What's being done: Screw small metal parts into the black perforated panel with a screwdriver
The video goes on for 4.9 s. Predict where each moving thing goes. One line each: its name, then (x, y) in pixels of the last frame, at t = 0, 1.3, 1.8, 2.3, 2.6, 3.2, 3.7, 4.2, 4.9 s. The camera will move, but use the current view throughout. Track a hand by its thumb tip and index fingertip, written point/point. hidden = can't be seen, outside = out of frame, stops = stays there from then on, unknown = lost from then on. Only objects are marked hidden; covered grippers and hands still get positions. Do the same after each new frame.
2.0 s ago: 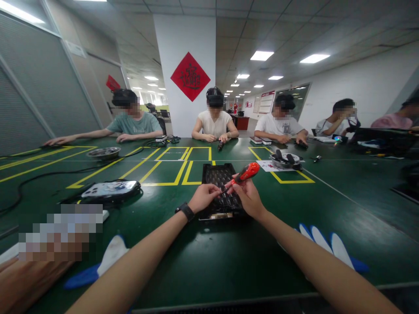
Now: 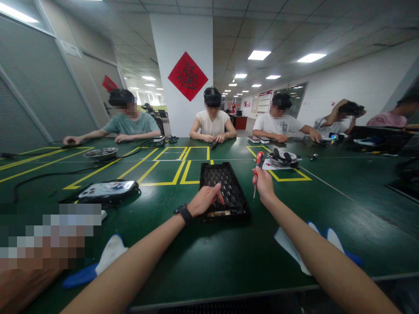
red and black screwdriver: (257, 169) (246, 165) (242, 167) stops
left hand: (219, 184)/(224, 204) (223, 189)/(227, 197) (228, 199)/(225, 197) stops
right hand: (256, 168)/(252, 173) (248, 169)/(242, 169) (239, 176)/(235, 171) stops

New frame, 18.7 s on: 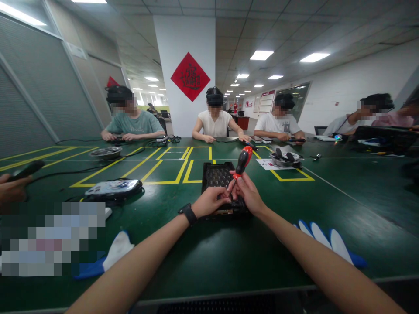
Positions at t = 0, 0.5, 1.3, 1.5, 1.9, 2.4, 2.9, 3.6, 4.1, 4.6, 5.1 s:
red and black screwdriver: (239, 171) (238, 171) (243, 170) (250, 166) (247, 176) (246, 177) (248, 176) (249, 175) (251, 174) stops
left hand: (231, 201)/(230, 201) (232, 201)/(229, 202) (230, 195)/(231, 198) (219, 183)/(222, 185) (205, 190)/(207, 181) (204, 191)/(208, 182) (204, 188)/(210, 179) (222, 197)/(222, 193) (223, 194)/(222, 190) (222, 192)/(220, 189) (223, 188)/(222, 188)
right hand: (240, 179)/(232, 173) (240, 179)/(232, 173) (243, 176)/(236, 172) (247, 173)/(242, 169) (239, 180)/(237, 178) (237, 182)/(235, 179) (241, 178)/(239, 177) (245, 176)/(243, 176) (247, 175)/(245, 175) (246, 175)/(244, 172) (250, 173)/(246, 173)

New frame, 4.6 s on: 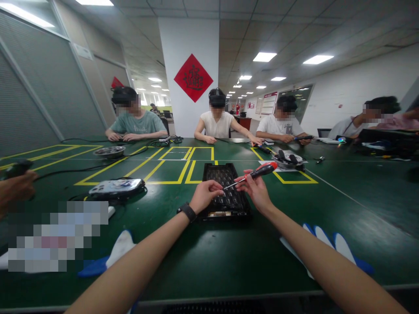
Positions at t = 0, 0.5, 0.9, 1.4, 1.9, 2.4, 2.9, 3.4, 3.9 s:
red and black screwdriver: (254, 174) (255, 174) (255, 175) (251, 176) (251, 176) (253, 174) (245, 171) (240, 174) (238, 173)
left hand: (225, 192)/(223, 190) (226, 189)/(224, 188) (225, 186)/(228, 198) (229, 194)/(231, 206) (230, 197)/(229, 209) (234, 200)/(229, 202) (233, 196)/(232, 197) (235, 203)/(233, 202) (234, 200)/(233, 202)
right hand: (250, 176)/(247, 173) (253, 174)/(250, 174) (255, 174)/(250, 175) (250, 177)/(245, 178) (248, 178)/(244, 179) (252, 176)/(246, 176) (241, 181)/(238, 171) (238, 184)/(236, 175) (237, 184)/(232, 184)

